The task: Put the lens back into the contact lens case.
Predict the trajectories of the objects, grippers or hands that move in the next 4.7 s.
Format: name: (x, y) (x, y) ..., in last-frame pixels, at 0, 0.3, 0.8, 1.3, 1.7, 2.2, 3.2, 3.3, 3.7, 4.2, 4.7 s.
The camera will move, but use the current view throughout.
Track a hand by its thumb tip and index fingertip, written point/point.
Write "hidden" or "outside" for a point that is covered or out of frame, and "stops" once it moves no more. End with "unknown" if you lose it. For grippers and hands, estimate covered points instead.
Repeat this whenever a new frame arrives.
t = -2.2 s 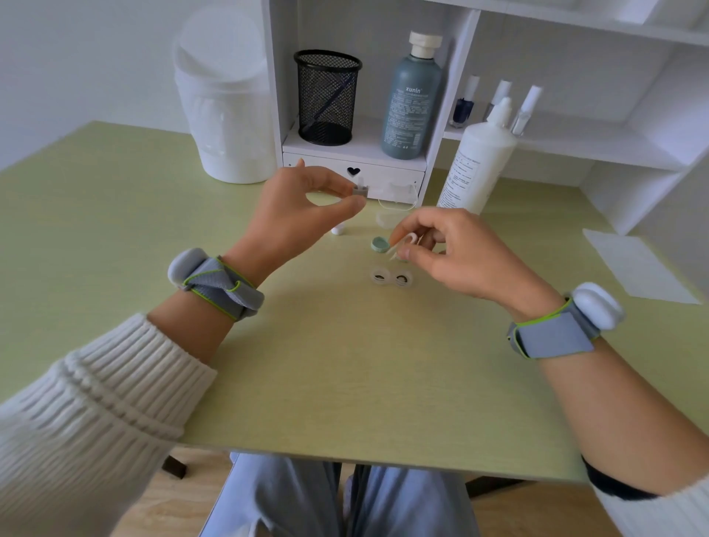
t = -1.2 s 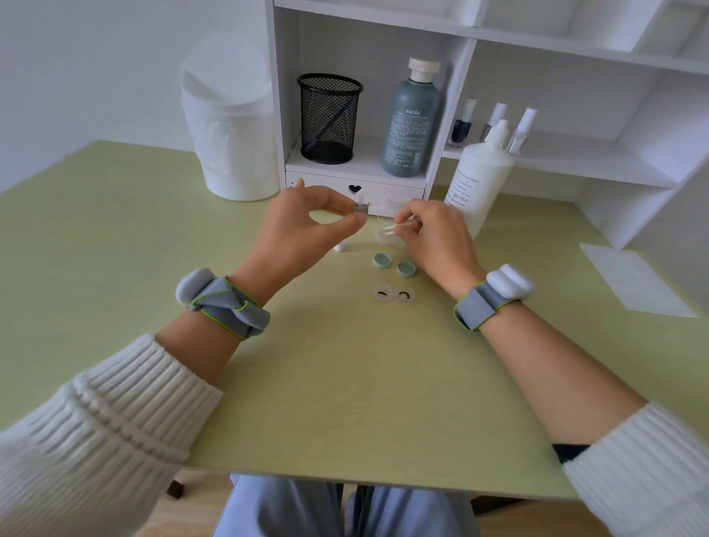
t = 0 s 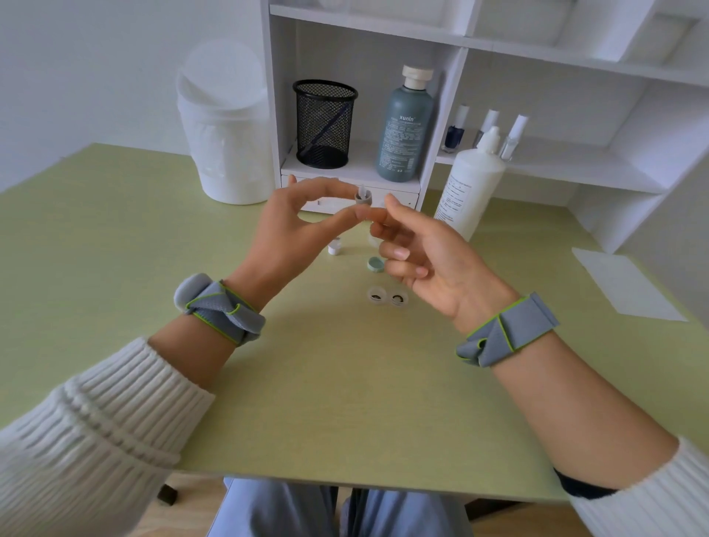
grey rubber vial stopper: (363, 197) (371, 202) (390, 196) (399, 200) (396, 199) (391, 197) (385, 207) (383, 208) (378, 216) (383, 220) (378, 216)
small clear lens vial: (335, 246) (335, 246) (335, 246) (336, 234) (336, 233) (368, 220) (374, 225) stops
left hand: (367, 203)/(365, 193) (368, 208)/(368, 194) (368, 225)/(344, 171) (346, 242)/(332, 226) (343, 237)/(334, 230) (371, 223)/(367, 214) (378, 236)/(375, 222) stops
right hand: (384, 201)/(359, 218) (376, 202)/(356, 217) (394, 197)/(383, 206) (399, 210)/(399, 203) (398, 211)/(397, 199) (400, 199)/(394, 186) (393, 210)/(386, 196) (391, 212)/(385, 196) (387, 219)/(377, 203) (389, 196)/(383, 219) (412, 182)/(382, 210)

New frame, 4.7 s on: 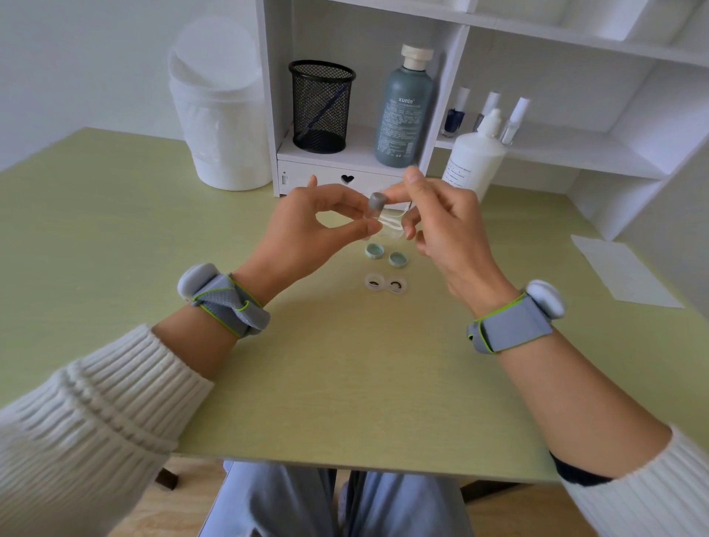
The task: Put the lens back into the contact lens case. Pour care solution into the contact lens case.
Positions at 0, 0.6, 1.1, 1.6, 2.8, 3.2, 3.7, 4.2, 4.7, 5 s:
grey rubber vial stopper: (377, 200) (374, 199) (373, 198) (376, 200) (354, 181) (347, 182) stops
small clear lens vial: (371, 215) (370, 214) (367, 213) (371, 220) (353, 196) (347, 199) stops
white care solution bottle: (472, 167) (472, 167) (472, 167) (472, 167) (472, 167) (472, 167) (472, 167) (470, 183) (466, 184) (453, 183)
small white bottle cap: (491, 122) (491, 122) (491, 122) (491, 122) (491, 122) (491, 122) (491, 122) (488, 124) (488, 124) (451, 123)
left hand: (382, 221)/(374, 210) (377, 218)/(370, 208) (377, 216)/(370, 207) (377, 225)/(376, 215) (352, 196)/(342, 187) (347, 201)/(335, 192) (346, 203)/(325, 191) (337, 223)/(327, 219) (361, 226)/(358, 223) (367, 212)/(360, 195)
right hand: (411, 165)/(381, 194) (409, 170)/(377, 192) (406, 178)/(388, 192) (377, 203)/(376, 195) (422, 186)/(416, 193) (436, 172)/(430, 183) (470, 157)/(482, 168) (439, 198)/(491, 178) (436, 195)/(474, 177) (429, 203)/(463, 165)

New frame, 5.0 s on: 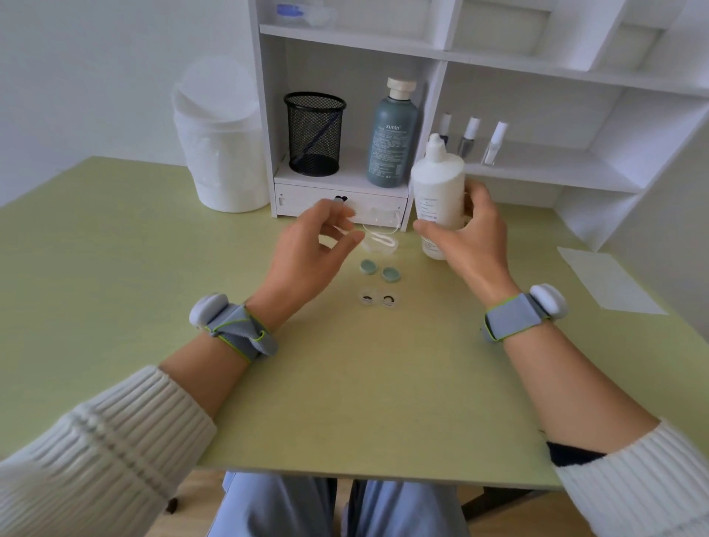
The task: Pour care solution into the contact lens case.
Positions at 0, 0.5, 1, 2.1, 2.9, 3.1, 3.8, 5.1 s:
white care solution bottle: (439, 203) (425, 242) (422, 245) (421, 245) (419, 250) (433, 249) (454, 259) (459, 223)
small white bottle cap: (435, 147) (378, 219) (370, 231) (366, 230) (360, 231) (351, 230) (348, 243) (348, 244)
left hand: (359, 231)/(353, 215) (380, 231)/(386, 201) (371, 232)/(376, 219) (378, 246)/(379, 207) (370, 223)/(356, 232) (363, 223)/(351, 236) (362, 240)/(352, 245) (362, 242)/(352, 245)
right hand: (418, 221)/(449, 185) (417, 276)/(422, 213) (418, 277)/(416, 216) (420, 275)/(419, 215) (405, 280)/(416, 228) (426, 275)/(425, 219) (459, 279)/(430, 239) (465, 232)/(430, 225)

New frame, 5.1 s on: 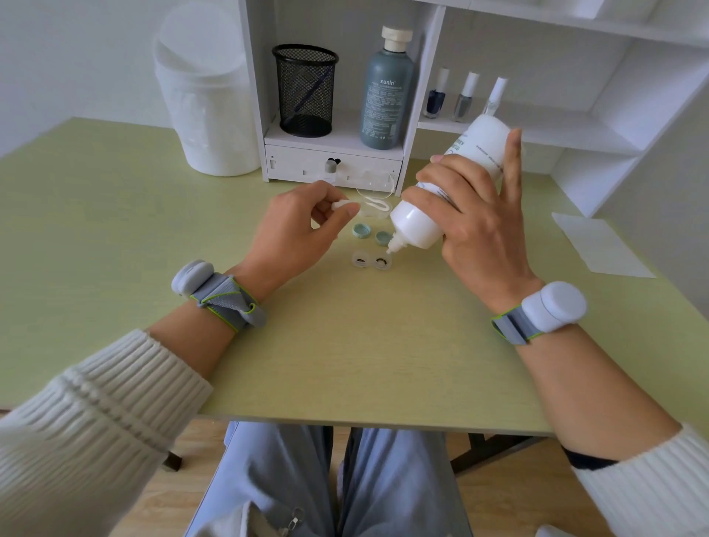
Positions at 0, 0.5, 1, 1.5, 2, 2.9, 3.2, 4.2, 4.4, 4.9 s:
white care solution bottle: (452, 180) (452, 180) (452, 179) (449, 191) (428, 186) (434, 182) (433, 182) (431, 195) (427, 207) (421, 205)
small white bottle cap: (340, 205) (341, 204) (341, 205) (340, 205) (337, 204) (337, 205) (337, 205) (338, 204) (342, 198) (349, 189)
left hand: (354, 202)/(344, 206) (354, 202)/(345, 206) (355, 203)/(345, 206) (355, 202)/(346, 205) (351, 202)/(341, 205) (351, 201)/(342, 208) (350, 201)/(341, 208) (349, 203)/(341, 207) (346, 198)/(348, 198) (353, 201)/(353, 183)
right hand: (459, 192)/(423, 185) (458, 193)/(425, 185) (458, 191)/(425, 184) (460, 206)/(423, 186) (436, 198)/(398, 187) (435, 189)/(404, 187) (436, 191)/(405, 185) (442, 208)/(402, 184) (437, 229)/(405, 184) (406, 235)/(418, 164)

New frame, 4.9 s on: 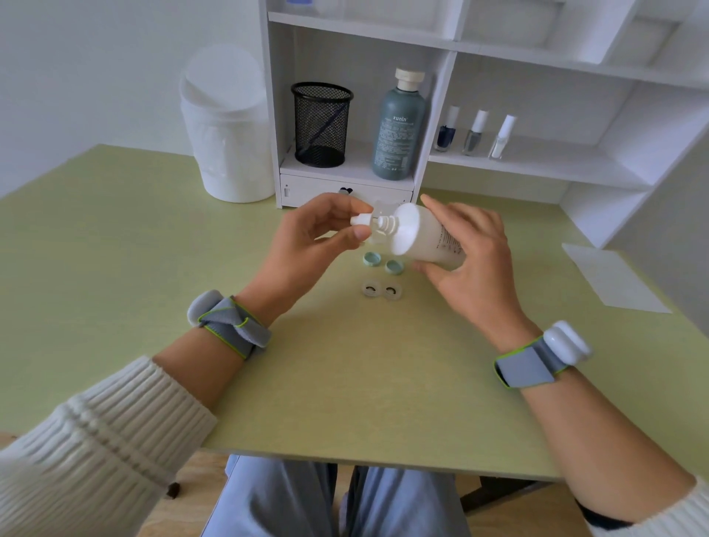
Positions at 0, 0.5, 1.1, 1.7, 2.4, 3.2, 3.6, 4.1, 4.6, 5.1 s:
white care solution bottle: (432, 236) (423, 241) stops
left hand: (365, 232)/(365, 214) (369, 228)/(365, 218) (369, 225)/(365, 218) (367, 222)/(368, 227) (369, 238)/(371, 218) (372, 236)/(372, 221) (375, 232)/(372, 188) (364, 230)/(361, 217) (361, 222)/(361, 193) (370, 232)/(374, 213)
right hand: (416, 265)/(430, 197) (409, 262)/(419, 201) (405, 265)/(421, 203) stops

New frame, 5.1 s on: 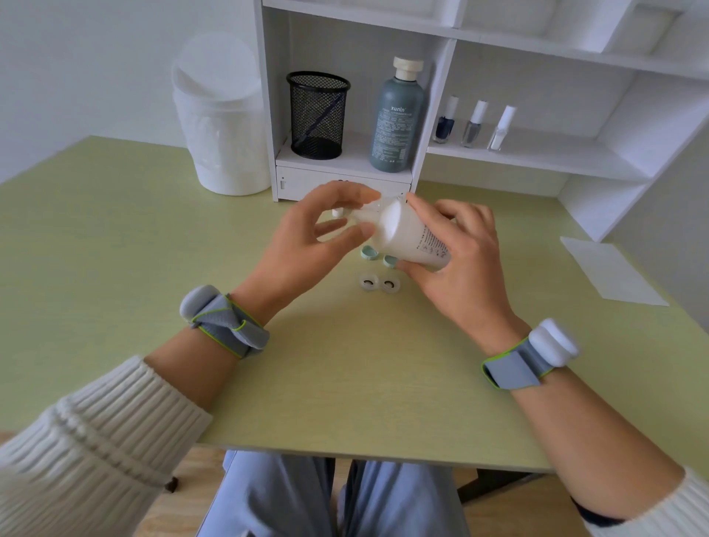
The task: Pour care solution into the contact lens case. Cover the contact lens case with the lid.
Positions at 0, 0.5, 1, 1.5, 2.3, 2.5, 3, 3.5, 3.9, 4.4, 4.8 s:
white care solution bottle: (418, 234) (417, 236) (431, 223) (455, 183) (443, 186) stops
small white bottle cap: (362, 214) (363, 222) (385, 198) (485, 120) (465, 128) stops
green lens case lid: (369, 252) (369, 252) (369, 252) (369, 252) (369, 252) (369, 252) (369, 252) (368, 251) (369, 246) (366, 229) (360, 232)
green lens case lid: (391, 261) (391, 261) (391, 261) (391, 261) (391, 261) (391, 261) (391, 261) (391, 258) (397, 249) (405, 248) (407, 250)
left hand: (369, 225)/(372, 206) (361, 216)/(359, 221) (365, 209)/(367, 194) (347, 220)/(353, 211) (344, 224)/(351, 219) (344, 227)/(352, 222) (351, 241)/(357, 232) (369, 257)/(368, 241) (372, 247)/(365, 239) (370, 236)/(364, 229) (367, 238)/(360, 233)
right hand: (400, 259)/(415, 198) (403, 260)/(413, 201) (411, 252)/(434, 186) (434, 181)/(465, 159) (423, 184)/(461, 162) (439, 184)/(486, 149) (402, 247)/(399, 227) (389, 265)/(389, 248) (392, 254)/(396, 242) (399, 255)/(403, 242) (406, 259)/(400, 242)

